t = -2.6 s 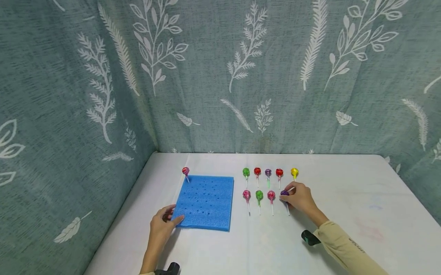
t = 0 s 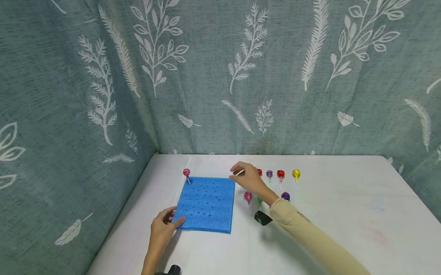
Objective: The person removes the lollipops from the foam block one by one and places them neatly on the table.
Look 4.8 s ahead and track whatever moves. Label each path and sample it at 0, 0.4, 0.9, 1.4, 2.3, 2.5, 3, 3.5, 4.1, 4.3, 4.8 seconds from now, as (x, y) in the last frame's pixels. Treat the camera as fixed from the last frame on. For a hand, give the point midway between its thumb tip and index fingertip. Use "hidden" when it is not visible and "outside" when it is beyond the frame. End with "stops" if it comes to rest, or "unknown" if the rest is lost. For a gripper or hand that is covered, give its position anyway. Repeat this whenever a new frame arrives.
pink and red lollipop: (187, 173) (187, 173) (187, 173) (187, 173) (188, 179) (189, 177) (193, 167) (209, 166) (228, 161) (235, 161) (250, 161)
right hand: (224, 174) (210, 171) (191, 170) (180, 174) (181, 179) (182, 177) (186, 166) (202, 165) (221, 160) (227, 160) (241, 159)

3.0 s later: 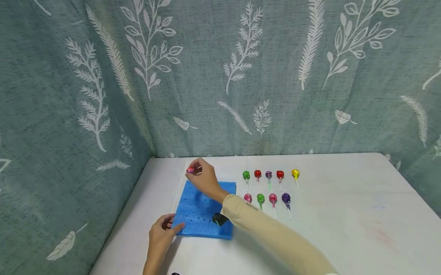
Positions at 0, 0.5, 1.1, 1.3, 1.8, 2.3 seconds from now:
pink and red lollipop: (191, 170) (207, 169) (227, 164) (234, 164) (249, 163) (266, 166)
right hand: (183, 170) (200, 168) (219, 163) (226, 163) (240, 162) (257, 164)

